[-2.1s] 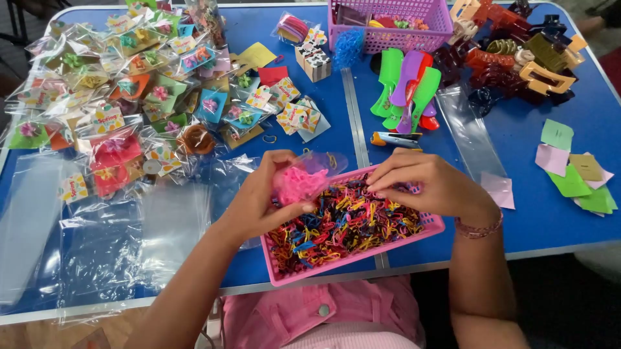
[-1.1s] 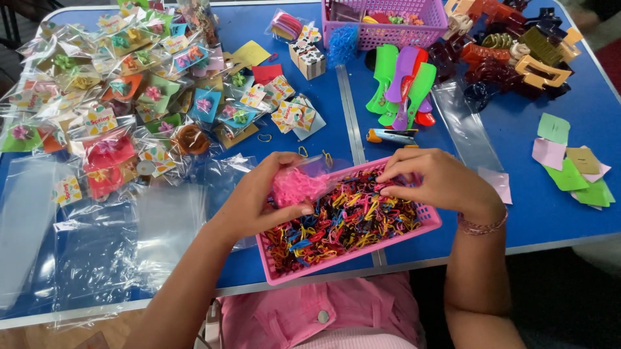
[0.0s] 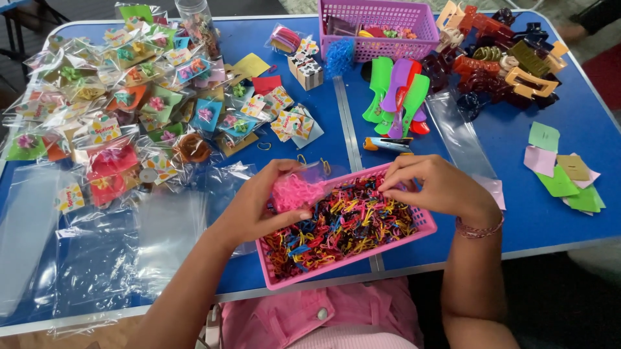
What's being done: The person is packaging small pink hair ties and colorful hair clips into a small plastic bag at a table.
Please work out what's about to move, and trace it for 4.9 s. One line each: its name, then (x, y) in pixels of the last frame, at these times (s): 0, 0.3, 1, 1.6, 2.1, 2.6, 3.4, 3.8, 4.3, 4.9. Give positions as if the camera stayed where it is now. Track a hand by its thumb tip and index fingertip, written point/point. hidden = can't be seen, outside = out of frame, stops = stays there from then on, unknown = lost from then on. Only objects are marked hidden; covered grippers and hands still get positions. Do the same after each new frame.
left hand: (310, 215)/(302, 166) (309, 216)/(302, 167) (310, 216)/(302, 169) (310, 215)/(303, 167) (309, 215)/(302, 167) (308, 215)/(301, 168) (309, 214)/(301, 164) (311, 217)/(304, 168) (318, 222)/(310, 172) (309, 208)/(285, 171)
right hand: (389, 189)/(380, 194) (389, 205)/(381, 208) (389, 187)/(383, 193) (378, 208)/(375, 209) (380, 216)/(372, 216) (377, 212)/(366, 212) (380, 211)/(369, 212) (378, 205)/(372, 203) (336, 189)/(331, 191) (315, 204)/(333, 173)

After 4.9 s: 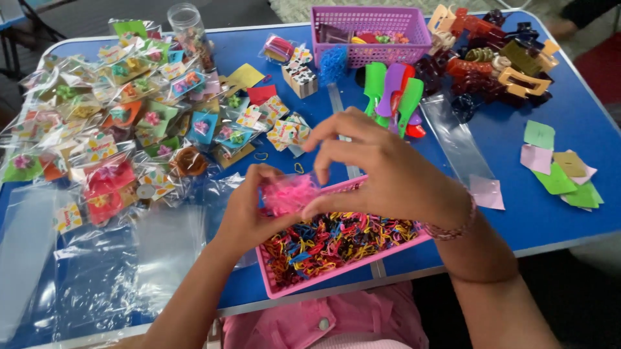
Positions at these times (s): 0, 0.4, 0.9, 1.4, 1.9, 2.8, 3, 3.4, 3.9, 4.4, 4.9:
small clear plastic bag of pink hair ties: (289, 195) (293, 201) (283, 182) (275, 179) stops
left hand: (306, 218)/(280, 182) (307, 227)/(289, 181) (298, 203)/(283, 168) (298, 198)/(278, 162) stops
right hand: (309, 217)/(326, 185) (306, 223)/(284, 192) (383, 212)/(376, 198) (374, 209)/(357, 200) (362, 222)/(337, 214) (376, 198)/(368, 197) (386, 200)/(383, 200) (347, 209)/(337, 211) (375, 194)/(362, 206) (353, 217)/(359, 213) (356, 215)/(364, 214)

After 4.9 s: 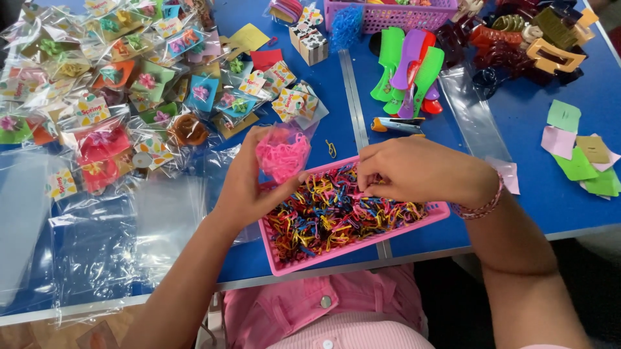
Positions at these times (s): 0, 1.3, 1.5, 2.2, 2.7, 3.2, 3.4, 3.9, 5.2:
small clear plastic bag of pink hair ties: (283, 154) (282, 156) (282, 156) (282, 155) (282, 156) (283, 156) (284, 156) (300, 167) (287, 147)
left hand: (306, 174)/(286, 132) (307, 174)/(287, 133) (307, 175)/(287, 134) (308, 174)/(288, 133) (306, 174)/(287, 134) (306, 175)/(288, 133) (308, 175)/(288, 134) (312, 190)/(297, 147) (303, 170)/(278, 130)
right hand: (367, 195)/(374, 194) (377, 195)/(384, 195) (372, 200)/(377, 196) (380, 191)/(383, 196) (368, 198)/(383, 204) (359, 196)/(370, 200) (368, 189)/(377, 194) (371, 150)/(367, 143) (352, 230)/(314, 203)

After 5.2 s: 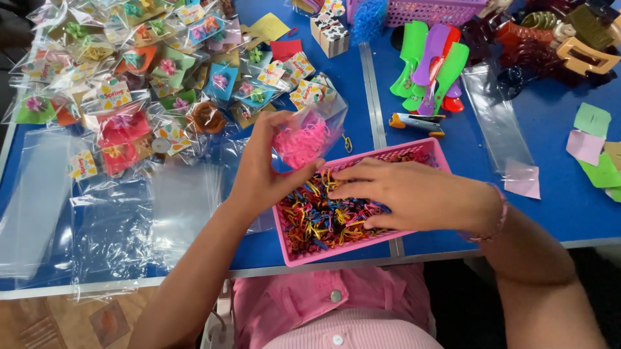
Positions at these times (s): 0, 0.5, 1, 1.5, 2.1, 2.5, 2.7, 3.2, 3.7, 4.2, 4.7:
small clear plastic bag of pink hair ties: (306, 138) (308, 141) (308, 141) (308, 142) (294, 131) (251, 119) (254, 120) (285, 130) (282, 131) (281, 134) (285, 136)
left hand: (321, 162)/(298, 120) (324, 167)/(303, 121) (323, 167)/(304, 121) (323, 167)/(304, 122) (313, 153)/(287, 113) (285, 135)/(250, 104) (288, 134)/(253, 103) (312, 146)/(283, 109) (309, 150)/(291, 115) (305, 154)/(291, 121) (309, 156)/(292, 120)
right hand: (366, 225)/(329, 196) (372, 204)/(351, 195) (381, 196)/(362, 193) (387, 180)/(368, 178) (427, 138)/(423, 133) (407, 155)/(401, 145) (406, 152)/(405, 153) (410, 159)/(413, 157) (372, 191)/(368, 188) (390, 196)/(387, 194) (397, 184)/(390, 185)

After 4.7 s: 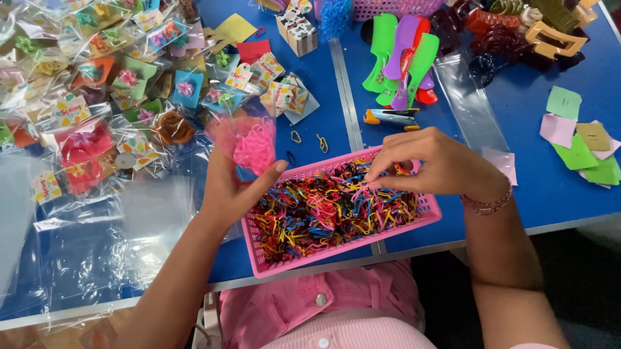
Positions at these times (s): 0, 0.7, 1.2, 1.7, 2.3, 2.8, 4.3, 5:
small clear plastic bag of pink hair ties: (252, 143) (251, 143) (253, 145) (255, 144) (283, 159) (286, 168) (281, 154) (284, 155)
left hand: (279, 162)/(258, 127) (281, 162)/(260, 128) (281, 161)/(260, 127) (282, 161)/(258, 124) (300, 184)/(278, 138) (303, 194)/(286, 143) (298, 182)/(274, 132) (298, 184)/(275, 133)
right hand: (371, 184)/(364, 186) (369, 169)/(365, 177) (369, 199)/(360, 197) (371, 194)/(368, 199) (370, 175)/(364, 181) (320, 168)/(310, 160) (362, 188)/(354, 193) (364, 186)/(356, 193)

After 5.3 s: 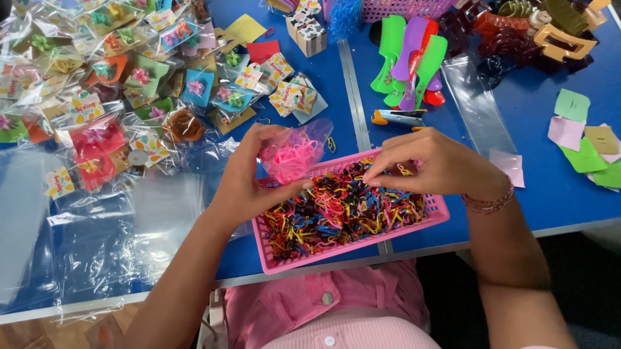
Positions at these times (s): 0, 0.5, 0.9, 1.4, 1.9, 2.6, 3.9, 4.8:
right hand: (374, 181)/(363, 184) (329, 158)/(322, 147) (385, 159)/(375, 152) (386, 212)/(354, 188) (358, 182)/(346, 187) (382, 190)/(368, 180) (382, 169)/(368, 170) (388, 199)/(385, 197)

